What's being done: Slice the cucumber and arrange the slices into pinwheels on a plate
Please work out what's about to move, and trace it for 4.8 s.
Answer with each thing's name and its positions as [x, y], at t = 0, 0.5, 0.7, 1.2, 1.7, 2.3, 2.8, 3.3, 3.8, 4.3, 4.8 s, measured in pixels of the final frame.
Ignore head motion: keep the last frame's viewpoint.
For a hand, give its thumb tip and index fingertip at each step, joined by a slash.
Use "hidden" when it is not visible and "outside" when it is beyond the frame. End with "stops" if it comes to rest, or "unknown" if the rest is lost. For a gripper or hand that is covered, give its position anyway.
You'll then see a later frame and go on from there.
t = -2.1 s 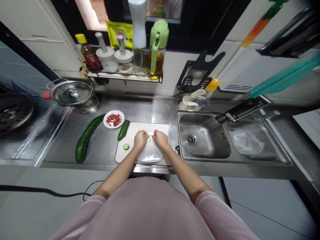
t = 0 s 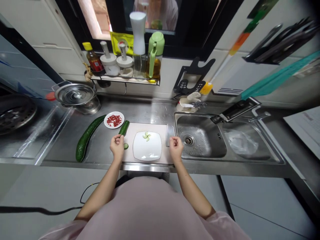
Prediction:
thin cucumber slice: hidden hidden hidden hidden [127, 146] [127, 145] [143, 135] [147, 132] [148, 134] [148, 135] [153, 137]
left hand: [122, 136]/[120, 136] [125, 144]/[123, 141] [126, 144]/[124, 143] [125, 145]/[125, 143] [125, 145]/[126, 143] [126, 145]/[128, 142] [144, 135]/[141, 131] [144, 128]/[146, 129] [148, 132]/[145, 126] [149, 132]/[145, 126] [153, 138]/[150, 131]
right hand: [171, 138]/[170, 140] [168, 141]/[168, 142] [167, 142]/[167, 143] [165, 144]/[165, 144] [164, 144]/[164, 145] [164, 144]/[163, 145] [150, 137]/[149, 135] [151, 131]/[150, 132] [151, 134]/[150, 134] [150, 134]/[151, 137] [154, 139]/[154, 142]

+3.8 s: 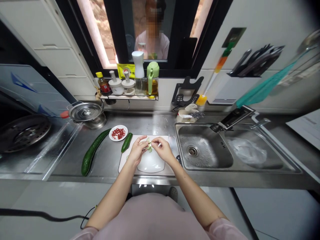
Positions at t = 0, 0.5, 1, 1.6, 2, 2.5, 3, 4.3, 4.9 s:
thin cucumber slice: [150, 144] [149, 145] [155, 147] [158, 154] stops
left hand: [149, 141]/[146, 136] [150, 142]/[146, 136] [155, 148]/[152, 142] [156, 155]/[158, 151] [157, 155]/[158, 152] [158, 155]/[159, 154] [158, 155]/[159, 154] [158, 155]/[158, 154] [140, 152]/[140, 151]
right hand: [152, 143]/[152, 143] [151, 144]/[152, 147] [156, 149]/[156, 152] [160, 156]/[160, 158] [162, 158]/[162, 158] [161, 160]/[161, 159] [161, 160]/[161, 159] [161, 161]/[161, 159] [170, 155]/[169, 154]

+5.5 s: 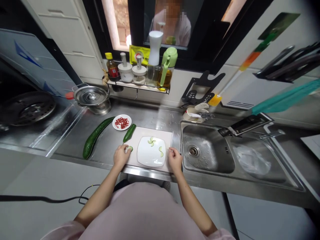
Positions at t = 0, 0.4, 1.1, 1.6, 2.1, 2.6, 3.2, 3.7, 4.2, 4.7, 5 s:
thin cucumber slice: hidden hidden [131, 149] [131, 149] [131, 149] [130, 146] [136, 142] [144, 144] [145, 145] [148, 143] [155, 144]
left hand: [130, 148]/[128, 146] [130, 148]/[129, 147] [128, 148]/[130, 149] [127, 147]/[129, 148] [128, 147]/[131, 146] [128, 148]/[130, 142] [128, 144]/[128, 144] [143, 141]/[144, 145] [146, 144]/[143, 143] [149, 145]/[146, 142] [155, 146]/[152, 144]
right hand: [171, 150]/[169, 149] [170, 151]/[168, 150] [165, 149]/[163, 148] [156, 147]/[154, 146] [133, 146]/[133, 146] [133, 144]/[132, 145] [137, 140]/[138, 142] [146, 144]/[147, 145] [146, 145]/[147, 146] [150, 145]/[151, 146] [155, 146]/[157, 146]

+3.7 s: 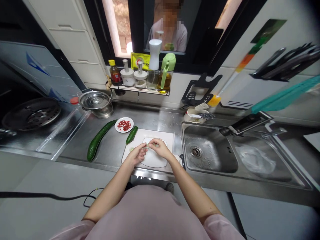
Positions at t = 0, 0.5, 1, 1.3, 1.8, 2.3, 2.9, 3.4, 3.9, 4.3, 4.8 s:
thin cucumber slice: [147, 145] [148, 146] [151, 144] [157, 145] [162, 150] [163, 151] stops
left hand: [146, 142]/[147, 146] [149, 144]/[146, 144] [152, 146]/[149, 143] [157, 147]/[154, 145] [160, 151]/[159, 150] [160, 153]/[160, 151] [159, 154]/[160, 151] [162, 151]/[162, 151] stops
right hand: [149, 144]/[149, 145] [149, 146]/[150, 147] [152, 146]/[154, 147] [158, 147]/[160, 147] [164, 150]/[164, 150] [165, 151]/[164, 151] [163, 151]/[165, 150] [168, 151]/[170, 151] [166, 155]/[168, 155] stops

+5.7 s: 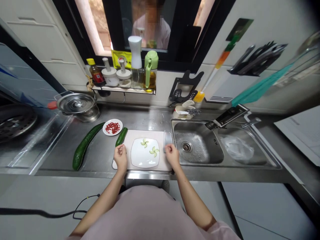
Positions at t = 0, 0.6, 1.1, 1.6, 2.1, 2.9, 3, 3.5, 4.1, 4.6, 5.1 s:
thin cucumber slice: hidden [123, 153] [124, 153] [133, 147] [141, 143] [143, 141] [143, 142] [143, 142] [143, 143] [144, 153] [144, 161]
left hand: [124, 146]/[123, 145] [118, 150]/[118, 148] [122, 151]/[122, 151] [132, 145]/[131, 144] [141, 142]/[138, 138] [141, 138]/[142, 141] [142, 139]/[142, 142] [143, 140]/[141, 141] [143, 141]/[140, 137] [145, 150]/[143, 145] [144, 160]/[145, 155]
right hand: [166, 147]/[166, 148] [167, 147]/[166, 148] [165, 147]/[165, 149] [152, 147]/[153, 148] [142, 142]/[142, 140] [144, 142]/[146, 143] [145, 142]/[146, 143] [145, 141]/[146, 144] [144, 144]/[146, 147] [144, 153]/[146, 156] [146, 162]/[147, 164]

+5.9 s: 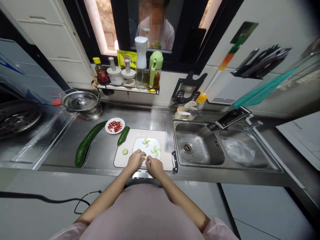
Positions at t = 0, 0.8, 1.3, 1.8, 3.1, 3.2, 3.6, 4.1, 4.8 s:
thin cucumber slice: [125, 151] [125, 151] [125, 151] [125, 151] [125, 152] [125, 151] [125, 151] [140, 146] [144, 144]
left hand: [144, 158]/[146, 156] [144, 158]/[146, 156] [144, 157]/[146, 156] [124, 151]/[123, 148] [125, 152]/[124, 150] [125, 151]/[124, 150] [125, 149]/[124, 148] [139, 146]/[137, 141] [141, 140]/[144, 140]
right hand: [148, 161]/[148, 161] [148, 162]/[147, 162] [148, 161]/[148, 158] [153, 156]/[152, 153] [156, 155]/[154, 152] [156, 155]/[155, 153] [155, 154]/[153, 152] [147, 144]/[145, 141] [147, 143]/[145, 142]

